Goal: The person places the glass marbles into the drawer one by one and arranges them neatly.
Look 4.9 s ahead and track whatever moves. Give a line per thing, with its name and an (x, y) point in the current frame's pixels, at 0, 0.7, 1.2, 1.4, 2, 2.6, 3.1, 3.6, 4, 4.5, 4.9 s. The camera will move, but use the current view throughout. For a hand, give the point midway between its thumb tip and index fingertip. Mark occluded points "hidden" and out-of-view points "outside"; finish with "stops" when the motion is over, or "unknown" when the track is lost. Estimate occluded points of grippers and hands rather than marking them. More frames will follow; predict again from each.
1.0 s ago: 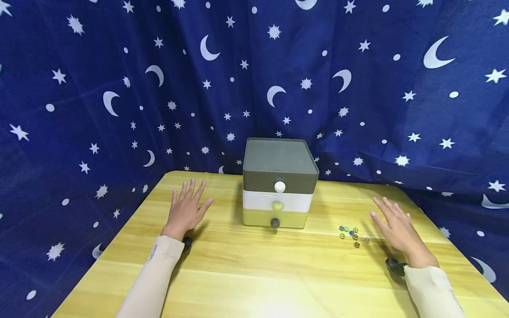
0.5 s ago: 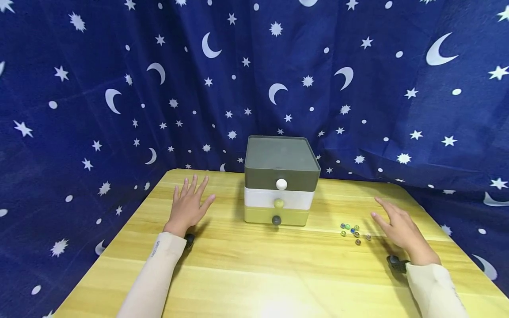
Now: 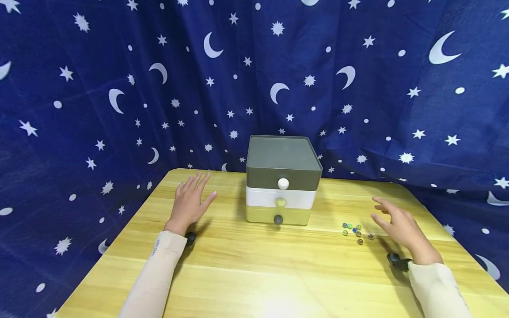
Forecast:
left hand: (216, 184) (221, 181) (226, 175) (228, 174) (238, 169) (245, 167) (249, 166) (253, 164) stops
right hand: (382, 208) (365, 207) (354, 201) (351, 199) (345, 195) (335, 192) (325, 192) (316, 189) (307, 188) (299, 187) (293, 185)

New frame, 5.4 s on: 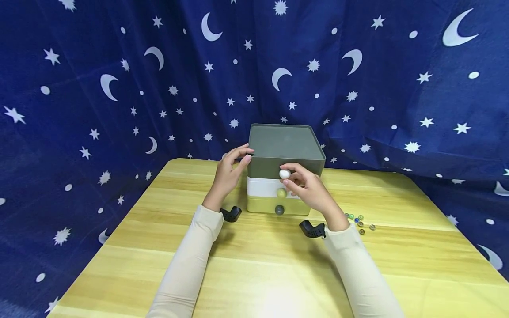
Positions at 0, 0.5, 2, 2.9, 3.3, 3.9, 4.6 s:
dark green drawer with white knob: (285, 169) (285, 169) (286, 176) (287, 182) (288, 184) (287, 189) (288, 193)
right hand: (288, 176) (288, 174) (289, 189) (290, 203) (291, 211) (290, 222) (291, 235)

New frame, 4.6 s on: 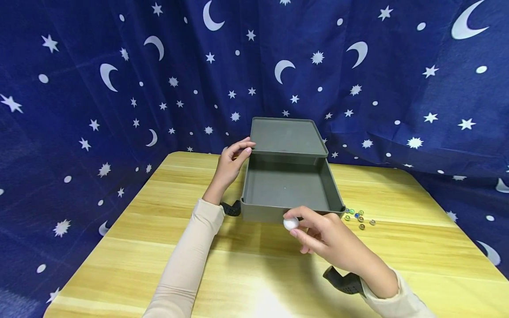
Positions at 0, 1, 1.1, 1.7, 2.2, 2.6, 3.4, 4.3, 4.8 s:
right hand: (294, 231) (313, 231) (319, 227) (343, 202) (372, 180) (376, 174) (377, 184) (386, 191) (391, 197)

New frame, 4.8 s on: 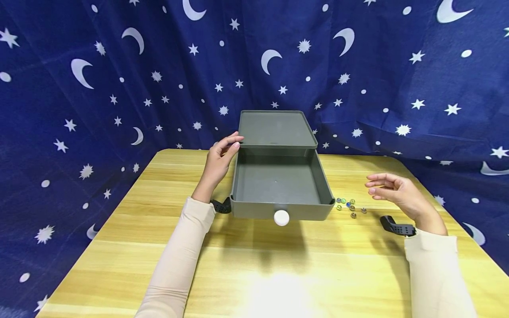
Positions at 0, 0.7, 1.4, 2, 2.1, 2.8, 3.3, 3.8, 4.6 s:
brownish glass marble: (363, 210) (363, 210) (363, 210) (364, 209) (364, 209) (364, 209) (364, 205) (364, 194) (360, 182)
right hand: (380, 186) (376, 199) (372, 207) (373, 211) (372, 211) (373, 212) (373, 207) (373, 196) (371, 186)

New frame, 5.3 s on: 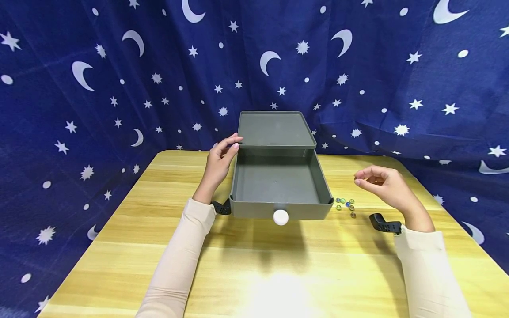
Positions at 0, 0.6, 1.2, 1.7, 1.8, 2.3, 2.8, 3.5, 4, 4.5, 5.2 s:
brownish glass marble: (355, 178) (351, 176) (345, 174) (341, 172) (340, 171) (338, 167) (332, 163) (317, 163) (306, 164) (301, 165) (300, 167)
right hand: (366, 182) (360, 180) (352, 178) (348, 176) (348, 175) (347, 171) (341, 166) (325, 166) (314, 169) (308, 169) (307, 170)

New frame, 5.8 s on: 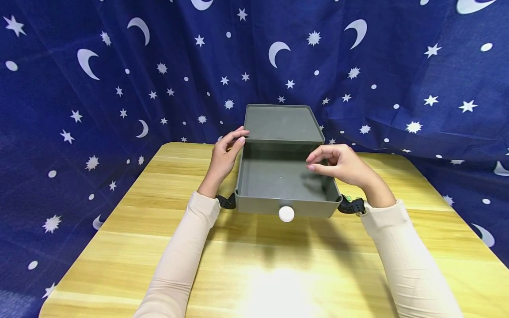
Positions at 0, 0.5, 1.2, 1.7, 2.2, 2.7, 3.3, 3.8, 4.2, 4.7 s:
right hand: (316, 167) (322, 163) (337, 159) (349, 162) (360, 164) (366, 166) (369, 176) (367, 184) (367, 190) (367, 194)

